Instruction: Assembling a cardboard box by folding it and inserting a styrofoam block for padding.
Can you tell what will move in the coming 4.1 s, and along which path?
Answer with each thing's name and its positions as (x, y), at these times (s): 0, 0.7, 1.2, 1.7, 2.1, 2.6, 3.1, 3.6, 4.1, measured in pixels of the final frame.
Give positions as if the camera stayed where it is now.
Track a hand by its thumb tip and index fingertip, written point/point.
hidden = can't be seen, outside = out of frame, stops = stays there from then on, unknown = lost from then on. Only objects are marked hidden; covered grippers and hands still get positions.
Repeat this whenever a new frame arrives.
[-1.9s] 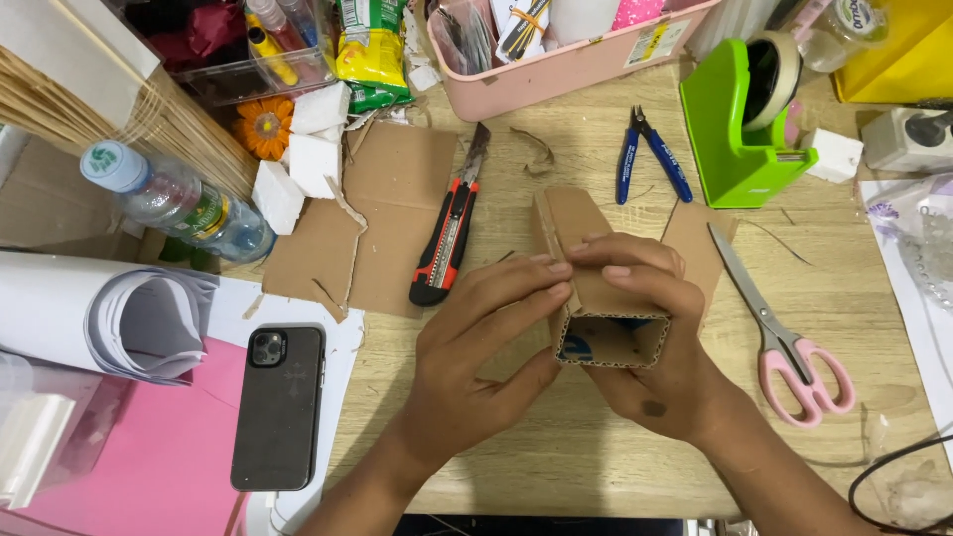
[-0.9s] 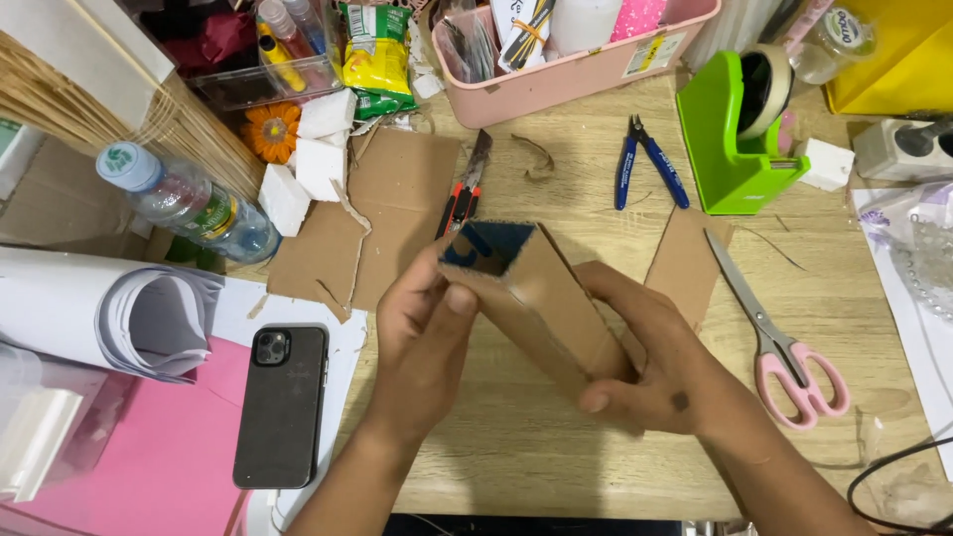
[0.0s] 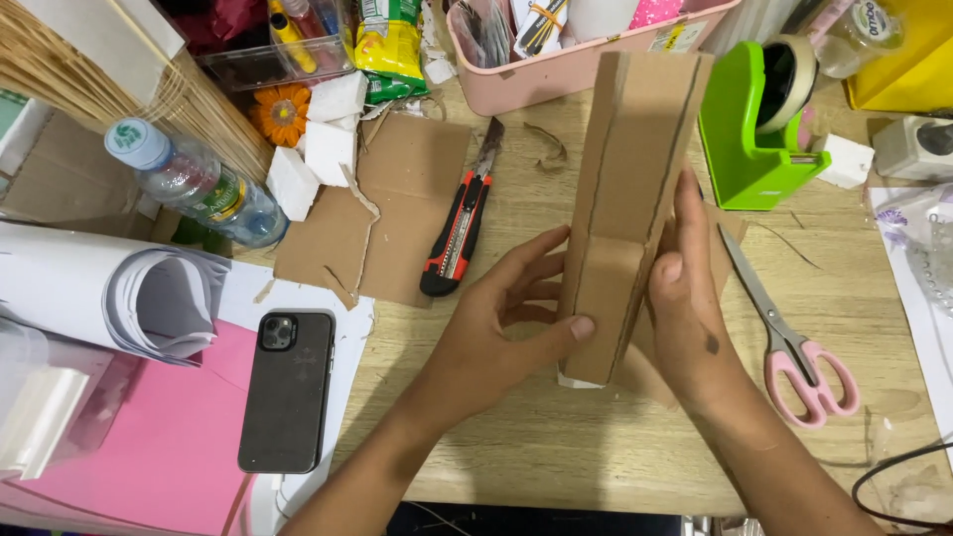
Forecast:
folded cardboard box sleeve: (628, 220) (492, 190) (514, 207) (544, 214) (541, 210) (551, 211) (569, 222) stops
white styrofoam block: (578, 381) (568, 314) (609, 306) (678, 284) (611, 289) (589, 300) (597, 315) (602, 319) (592, 316)
left hand: (584, 321)/(565, 227) (440, 224)/(478, 190) (482, 242)/(503, 202) (505, 247)/(523, 208) (502, 243)/(530, 208) (513, 251)/(534, 210) (521, 256)/(528, 207) (526, 258)/(535, 213) (527, 255)/(550, 214)
right hand: (673, 266)/(675, 162) (582, 329)/(596, 278) (648, 350)/(674, 287) (755, 329)/(727, 268) (646, 328)/(647, 271) (607, 325)/(603, 268) (584, 324)/(616, 278) (581, 332)/(616, 291) (572, 328)/(607, 293)

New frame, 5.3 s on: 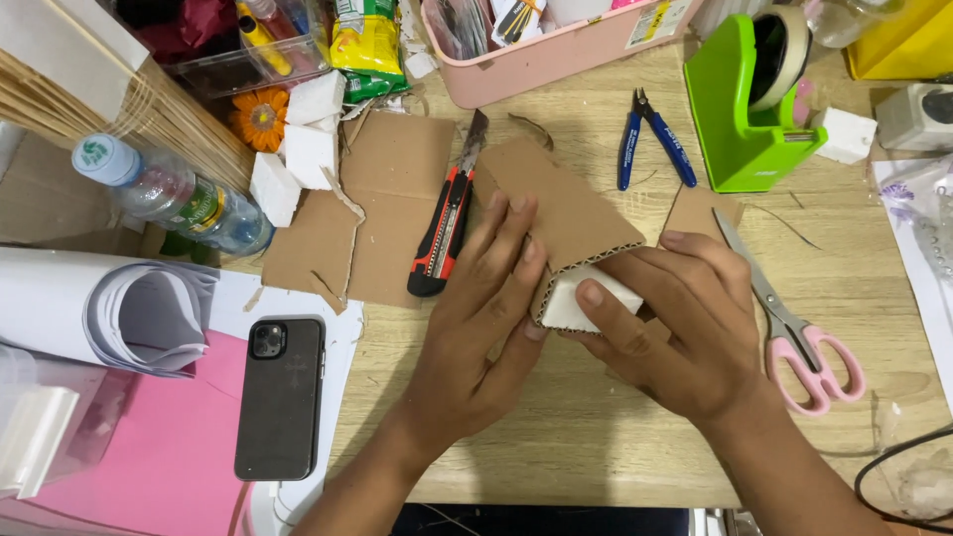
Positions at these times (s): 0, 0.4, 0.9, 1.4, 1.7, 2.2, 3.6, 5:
folded cardboard box sleeve: (563, 223) (564, 221) (563, 228) (559, 263) (555, 265) (528, 268) (519, 269) (531, 266)
white styrofoam block: (585, 301) (583, 302) (581, 309) (564, 320) (566, 326) (537, 328) (535, 341) (536, 353)
left hand: (540, 313)/(539, 247) (541, 321)/(542, 249) (578, 314)/(601, 304) (557, 323)/(521, 289) (576, 371)/(551, 295) (557, 356)/(530, 311) (535, 352)/(524, 311) (552, 375)/(519, 352)
right hand: (569, 323)/(584, 289) (572, 332)/(578, 293) (575, 344)/(660, 300) (559, 387)/(646, 343) (577, 374)/(647, 334) (576, 376)/(593, 299) (572, 358)/(571, 291) (542, 400)/(560, 308)

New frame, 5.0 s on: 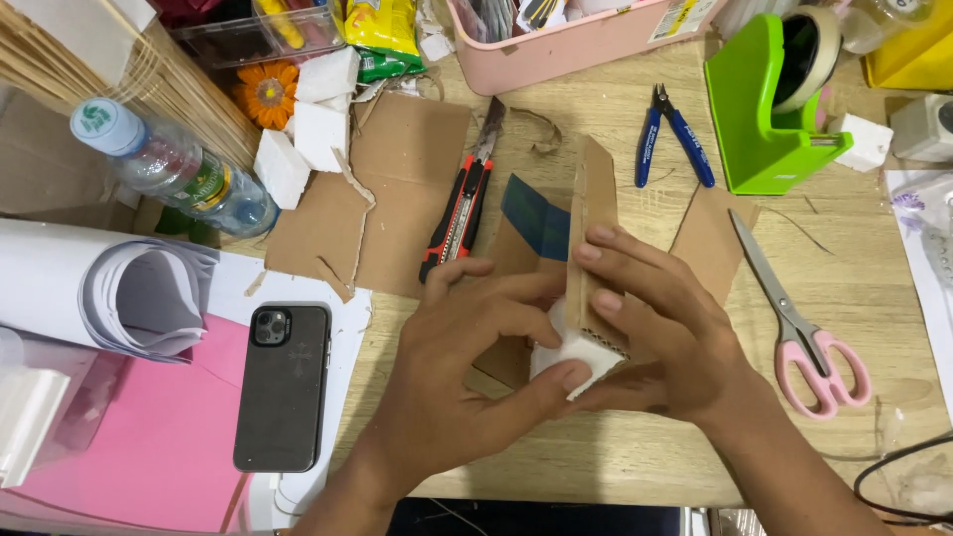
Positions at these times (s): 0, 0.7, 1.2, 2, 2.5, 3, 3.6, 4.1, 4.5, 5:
folded cardboard box sleeve: (566, 261) (575, 257) (587, 248) (575, 248) (579, 244) (578, 250) (570, 248) (571, 241) (570, 239) (579, 260)
white styrofoam block: (572, 351) (502, 283) (522, 275) (590, 317) (590, 326) (588, 331) (596, 344) (602, 340) (604, 342) (615, 359)
left hand: (588, 374)/(553, 349) (482, 315)/(466, 237) (454, 278)/(503, 262) (566, 331)/(551, 319) (565, 329)/(561, 257) (595, 361)/(562, 259) (600, 365)/(573, 296) (608, 362)/(571, 285) (604, 369)/(553, 311) (609, 367)/(579, 334)
right hand: (566, 400)/(596, 306) (566, 355)/(619, 254) (564, 344)/(624, 254) (570, 345)/(621, 259) (570, 347)/(601, 268) (580, 367)/(605, 271) (591, 351)/(593, 267) (591, 356)/(606, 275) (589, 353)/(597, 285) (607, 358)/(606, 300)

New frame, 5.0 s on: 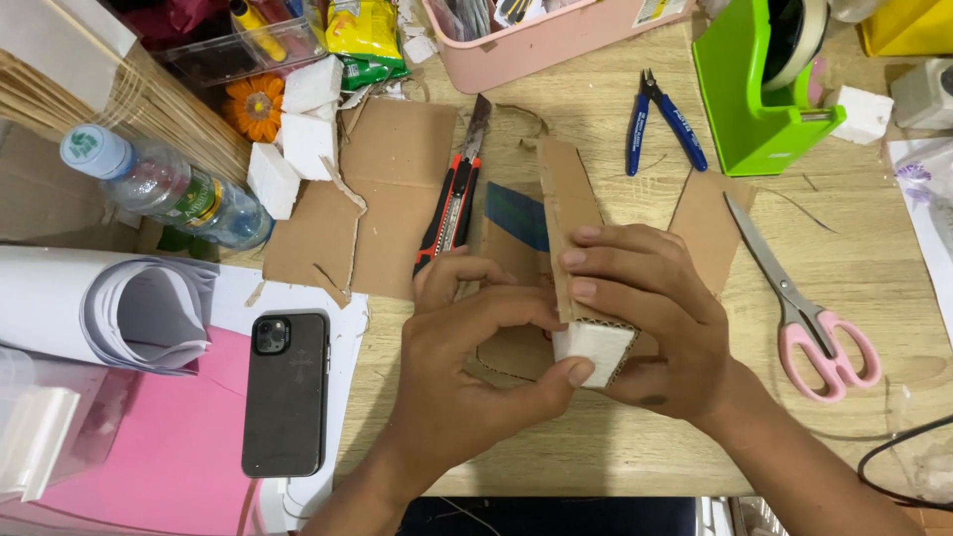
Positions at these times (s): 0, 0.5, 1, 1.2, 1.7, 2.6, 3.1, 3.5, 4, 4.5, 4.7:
folded cardboard box sleeve: (554, 253) (597, 270) (582, 283) (596, 282) (590, 270) (561, 262) (559, 261) (561, 257) (553, 259) (554, 274) (558, 268)
white styrofoam block: (594, 350) (640, 331) (628, 362) (651, 349) (615, 341) (583, 343) (571, 354) (575, 350) (568, 354) stops
left hand: (589, 358)/(557, 327) (549, 343)/(559, 317) (560, 355)/(568, 349) (579, 383)/(589, 336) (614, 394)/(589, 293) (541, 360)/(541, 293) (533, 345)/(545, 305) (540, 351)/(542, 294) (542, 355)/(547, 300) (541, 363)/(546, 304) (546, 363)/(551, 305)
right hand: (587, 350)/(583, 292) (578, 349)/(635, 260) (581, 370)/(606, 282) (582, 366)/(636, 263) (589, 397)/(655, 247) (598, 338)/(646, 278) (628, 314)/(636, 293) (593, 351)/(638, 299) (595, 355)/(627, 317) (610, 347)/(636, 306) (613, 337)/(632, 307)

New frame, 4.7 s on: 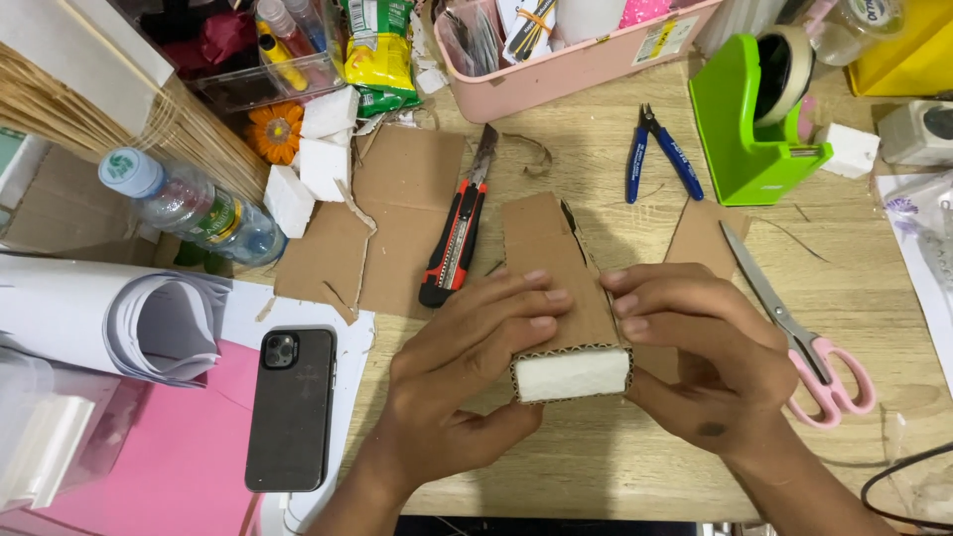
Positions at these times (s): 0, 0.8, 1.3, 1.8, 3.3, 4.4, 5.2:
folded cardboard box sleeve: (561, 290) (503, 254) (510, 213) (450, 234) (523, 189) (571, 221) (607, 226)
white styrofoam block: (572, 374) (590, 361) hidden hidden hidden hidden (421, 345)
left hand: (550, 381)/(554, 325) (536, 349)/(575, 344) (481, 316)/(379, 209) (504, 324)/(496, 259) (550, 328)/(446, 204) (543, 346)/(514, 245) (542, 307)/(504, 226)
right hand: (613, 358)/(631, 329) (589, 356)/(627, 316) (598, 322)/(628, 321) (560, 355)/(586, 339) (587, 303)/(587, 296) (630, 308)/(592, 279) (674, 292)/(624, 236)

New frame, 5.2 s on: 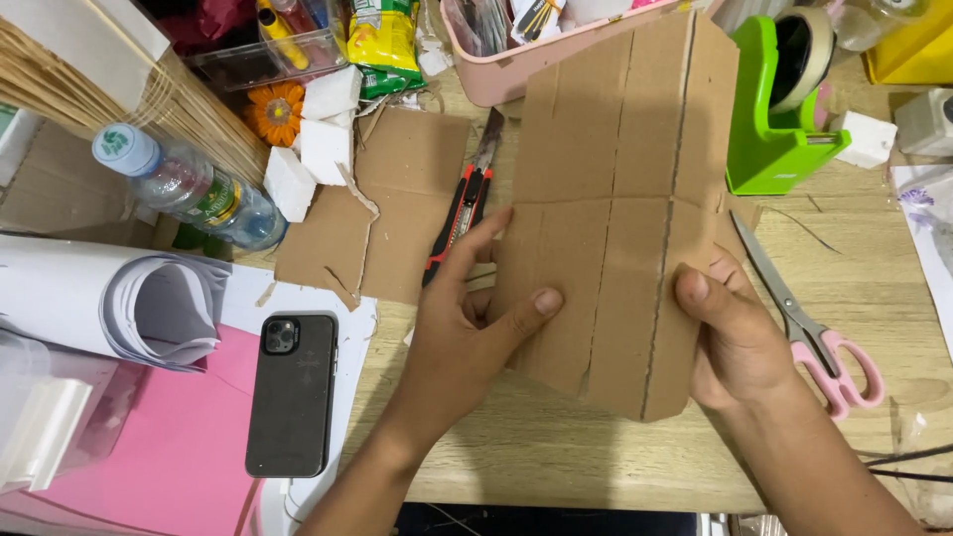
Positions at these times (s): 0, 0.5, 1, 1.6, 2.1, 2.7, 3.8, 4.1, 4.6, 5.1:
folded cardboard box sleeve: (618, 211) (624, 217) (615, 225) (613, 228) (671, 179) (704, 163) (516, 362) (481, 400) (469, 365) (552, 321)
white styrofoam block: (326, 150) (326, 150) (326, 150) (326, 150) (326, 150) (326, 150) (326, 150) (305, 160) (375, 155) (347, 169)
left hand: (549, 293)/(510, 211) (560, 297)/(528, 217) (596, 371)/(599, 283) (589, 367)/(597, 279) (592, 358)/(578, 275) (581, 335)/(553, 262) (451, 313)/(419, 276) (462, 304)/(433, 322) (508, 298)/(450, 314) (469, 310)/(438, 240)
right hand: (687, 279)/(634, 222) (691, 276)/(631, 219) (688, 237)/(638, 189) (686, 238)/(629, 189) (688, 267)/(700, 218) (637, 296)/(672, 230) (578, 255)/(561, 236) (316, 206)/(288, 139) (369, 188)/(396, 111) (666, 196)/(670, 161)

